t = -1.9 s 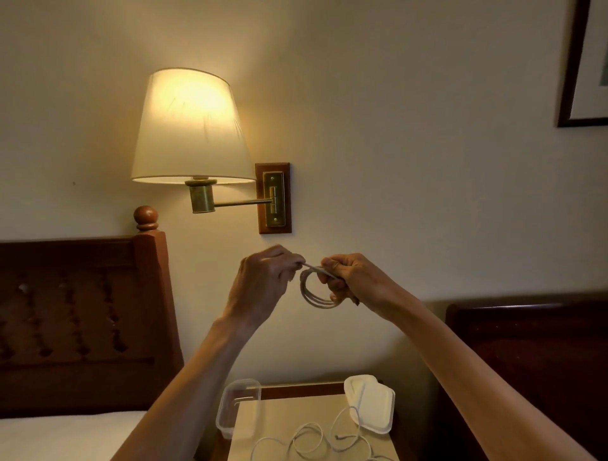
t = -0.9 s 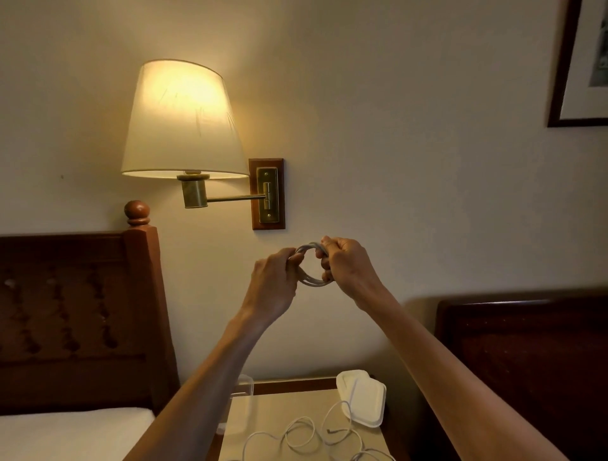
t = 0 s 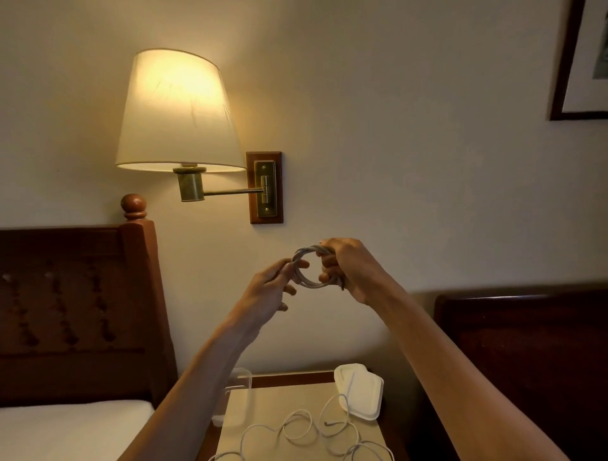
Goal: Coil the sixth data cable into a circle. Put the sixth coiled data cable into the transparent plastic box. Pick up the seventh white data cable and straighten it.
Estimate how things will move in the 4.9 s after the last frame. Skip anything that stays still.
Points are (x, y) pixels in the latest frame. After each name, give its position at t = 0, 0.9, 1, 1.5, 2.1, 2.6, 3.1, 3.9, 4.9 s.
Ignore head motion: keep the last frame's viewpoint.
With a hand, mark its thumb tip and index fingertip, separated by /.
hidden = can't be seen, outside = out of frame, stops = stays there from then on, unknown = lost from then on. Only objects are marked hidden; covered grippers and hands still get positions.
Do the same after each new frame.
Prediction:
grey-white data cable: (313, 267) outside outside outside outside outside stops
white USB data cable: (296, 428) (296, 428) (296, 428) (296, 428) (296, 428) (296, 428) (296, 428) (296, 428) outside
empty transparent plastic box: (236, 394) (236, 394) (236, 394) (236, 394) (236, 394) (236, 394) (236, 394) (229, 392) (203, 420)
left hand: (293, 265)/(311, 268) outside outside outside outside outside outside (215, 404)/(211, 419) (183, 434)/(190, 433)
right hand: (325, 241)/(315, 256) outside outside outside outside outside outside (257, 413)/(251, 422) outside

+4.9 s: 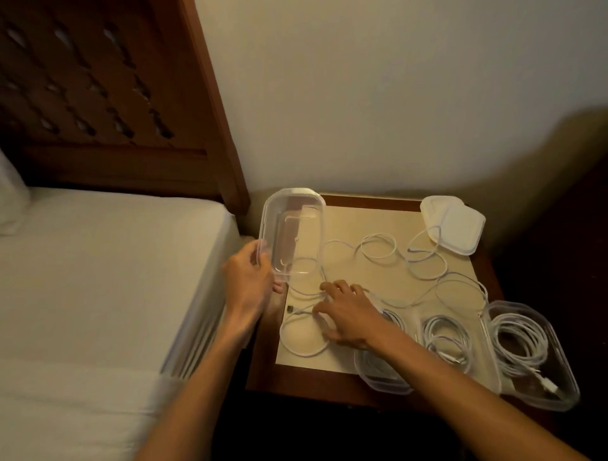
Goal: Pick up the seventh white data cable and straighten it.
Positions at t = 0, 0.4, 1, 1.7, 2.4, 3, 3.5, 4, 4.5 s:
white USB data cable: (313, 290) (323, 277) (350, 242) (347, 231) (424, 161) (371, 142) (407, 128) (389, 95) (387, 167)
empty transparent plastic box: (293, 233) (303, 288) (309, 317) (339, 341) stops
left hand: (268, 242)/(277, 243) (274, 298)/(273, 285) (283, 322)/(288, 317) (329, 242)/(327, 226) (416, 96)/(425, 118) (284, 148)/(298, 162) (394, 89)/(393, 92) (354, 120)/(351, 94) (388, 94)/(402, 75)
right hand: (320, 325)/(314, 308) (321, 291)/(324, 288) (345, 251)/(343, 248) (346, 210)/(340, 205) (371, 218)/(366, 189) (397, 146)/(390, 149) (392, 145)/(386, 146) (394, 100)/(389, 108) (395, 151)/(390, 159)

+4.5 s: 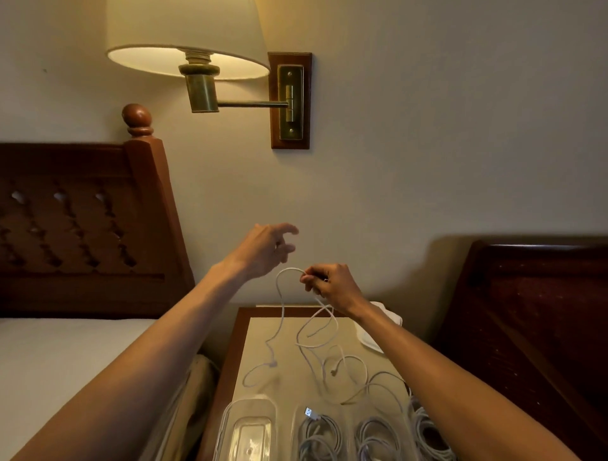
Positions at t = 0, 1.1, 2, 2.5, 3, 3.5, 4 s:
white USB data cable: (295, 290) (310, 266) (301, 243) (306, 246) (318, 231) (346, 213) (347, 202)
left hand: (291, 244)/(299, 232) (290, 233)/(296, 236) (272, 207)/(281, 214) (297, 257)/(298, 234) (262, 200)/(265, 212) (334, 207)/(331, 221) (311, 179)/(314, 192)
right hand: (303, 277)/(301, 282) (314, 273)/(313, 279) (321, 286)/(317, 293) (319, 250)/(317, 254) (374, 256)/(371, 275) (363, 204)/(356, 228) (390, 216)/(391, 239)

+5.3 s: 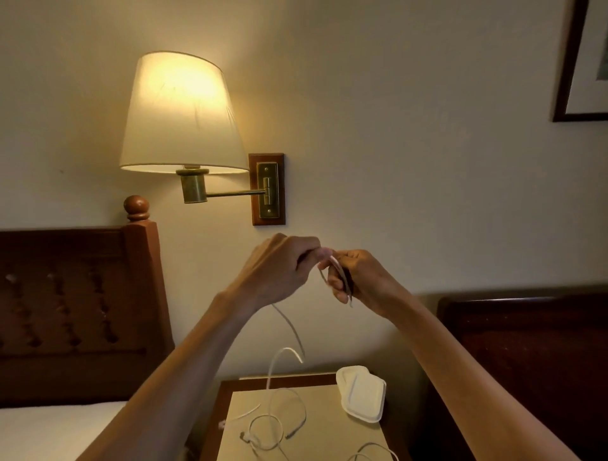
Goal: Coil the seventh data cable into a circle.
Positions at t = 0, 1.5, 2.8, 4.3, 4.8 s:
white USB data cable: (333, 272) (327, 275) (340, 263) (338, 264) (319, 275)
left hand: (330, 248)/(318, 267) (321, 254)/(313, 269) (339, 266)/(332, 275) (338, 248)/(334, 250) (311, 244)/(317, 270)
right hand: (333, 252)/(320, 271) (326, 251)/(317, 276) (333, 239)/(330, 261) (327, 231)/(316, 256) (322, 241)/(313, 262)

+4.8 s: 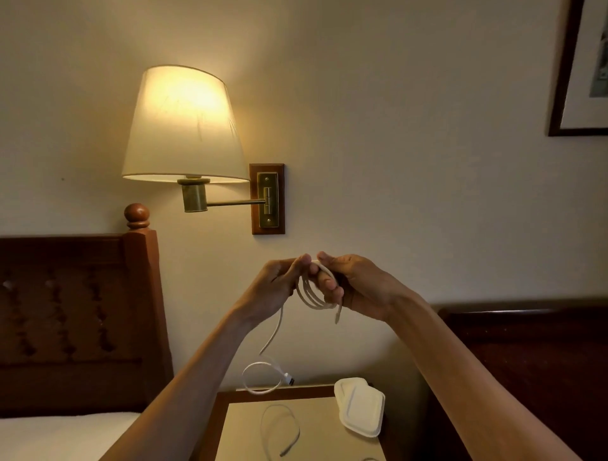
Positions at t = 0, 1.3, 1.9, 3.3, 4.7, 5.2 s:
white USB data cable: (318, 287) (329, 271) (315, 298) (314, 297) (318, 274) (308, 281)
left hand: (310, 256)/(316, 282) (288, 325)/(285, 348) (317, 275)/(305, 285) (307, 270)/(298, 285) (310, 276)/(320, 283) (296, 287)/(305, 337)
right hand: (321, 253)/(312, 274) (340, 243)/(336, 251) (315, 270)/(307, 296) (317, 270)/(312, 297) (330, 246)/(326, 262) (312, 248)/(319, 267)

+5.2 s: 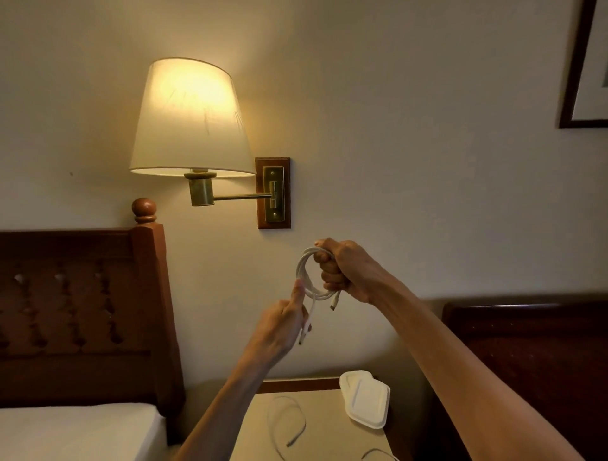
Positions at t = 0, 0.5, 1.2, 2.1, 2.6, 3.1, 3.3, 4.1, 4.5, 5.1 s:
white USB data cable: (317, 274) (316, 277) (305, 280) (302, 280) (299, 280) (300, 267) (300, 267) (305, 267) (315, 275) (313, 291)
left hand: (305, 280)/(314, 329) (314, 291)/(318, 279) (291, 255)/(301, 286) (287, 256)/(299, 289) (280, 256)/(288, 278) (277, 254)/(292, 273) (277, 255)/(292, 271) (279, 259)/(297, 269) (291, 261)/(301, 287) (296, 266)/(312, 295)
right hand: (321, 241)/(328, 260) (320, 242)/(325, 265) (323, 280)/(315, 288) (309, 276)/(315, 276) (315, 297)/(323, 283) (294, 333)/(286, 325) (305, 326)/(299, 324) (341, 282)/(330, 277) (335, 283)/(325, 281) (336, 298)/(311, 298)

